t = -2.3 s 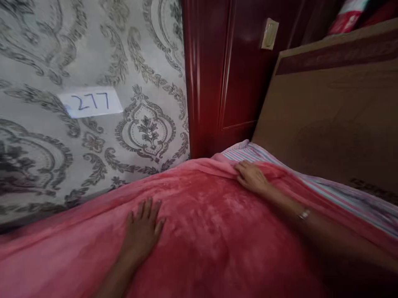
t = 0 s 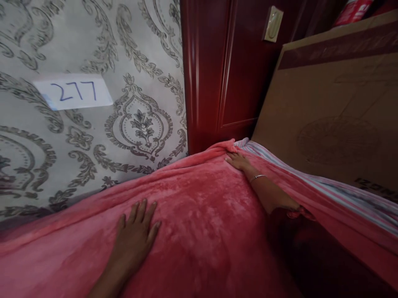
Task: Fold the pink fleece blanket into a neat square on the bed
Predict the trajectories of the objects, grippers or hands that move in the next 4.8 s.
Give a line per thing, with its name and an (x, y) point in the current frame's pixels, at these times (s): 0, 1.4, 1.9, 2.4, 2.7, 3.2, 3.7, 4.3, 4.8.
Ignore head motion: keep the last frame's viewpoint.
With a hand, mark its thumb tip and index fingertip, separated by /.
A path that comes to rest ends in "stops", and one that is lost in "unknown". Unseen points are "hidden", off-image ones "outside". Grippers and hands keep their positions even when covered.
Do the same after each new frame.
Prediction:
pink fleece blanket: (202, 228) outside outside outside outside outside outside outside outside
right hand: (225, 158)/(226, 153) (223, 247)/(213, 220) unknown

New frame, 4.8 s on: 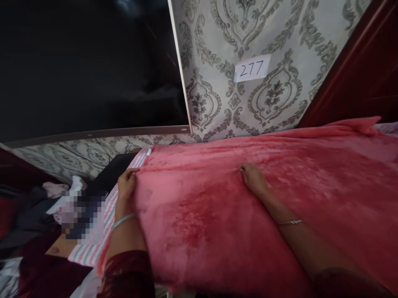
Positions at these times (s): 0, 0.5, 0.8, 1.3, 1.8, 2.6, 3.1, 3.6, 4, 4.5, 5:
pink fleece blanket: (261, 203) (258, 203) (257, 199) (259, 199) (264, 202) (262, 203) (261, 196) (266, 200) (269, 207) (277, 213) (284, 213)
left hand: (134, 173)/(138, 170) (137, 178)/(139, 170) (148, 176)/(152, 170) (157, 175)/(159, 175) (153, 165)/(152, 171) unknown
right hand: (241, 169)/(238, 172) (241, 170)/(240, 174) (241, 170)/(239, 174) (242, 169)/(240, 172) (241, 166)/(236, 169) (280, 169)/(273, 163) (289, 158)/(281, 157) (290, 163)/(280, 164) (287, 171)/(281, 169) (306, 165)/(298, 165) (316, 167)/(308, 166)

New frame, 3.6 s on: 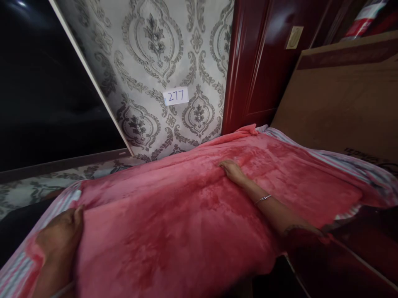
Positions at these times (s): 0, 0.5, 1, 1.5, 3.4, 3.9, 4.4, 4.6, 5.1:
pink fleece blanket: (211, 203) (215, 208) (219, 212) (222, 210) (211, 200) (209, 195) (203, 198) (212, 196) (229, 188)
left hand: (81, 207)/(78, 221) (96, 218)/(84, 221) (75, 220)/(78, 217) (59, 242)/(67, 238) (99, 202)/(90, 209) (104, 192)/(99, 193) (75, 248)/(73, 238) (71, 258)/(68, 246) (73, 283)/(63, 296)
right hand: (221, 166)/(216, 168) (221, 173)/(217, 172) (229, 165)/(225, 167) (234, 165)/(230, 166) unknown

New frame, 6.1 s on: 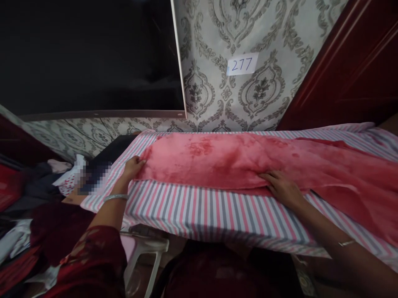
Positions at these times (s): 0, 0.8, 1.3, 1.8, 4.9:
pink fleece blanket: (261, 164) (261, 163) (261, 165) (262, 165) (258, 187)
left hand: (145, 162)/(141, 164) (150, 140)/(147, 140) (144, 159)/(143, 160) (141, 164)/(141, 163) (131, 164)/(127, 168)
right hand: (266, 181)/(256, 177) (281, 154)/(273, 147) (267, 184)/(260, 179) (271, 185)/(265, 184) unknown

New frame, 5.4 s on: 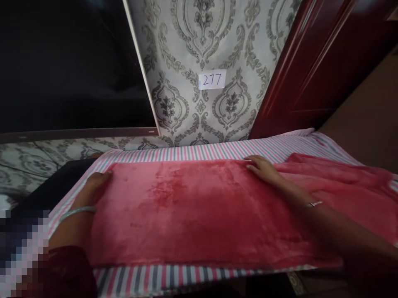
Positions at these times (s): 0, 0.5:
pink fleece blanket: (239, 211) (233, 205)
right hand: (246, 165)/(242, 160) (237, 155)/(240, 157)

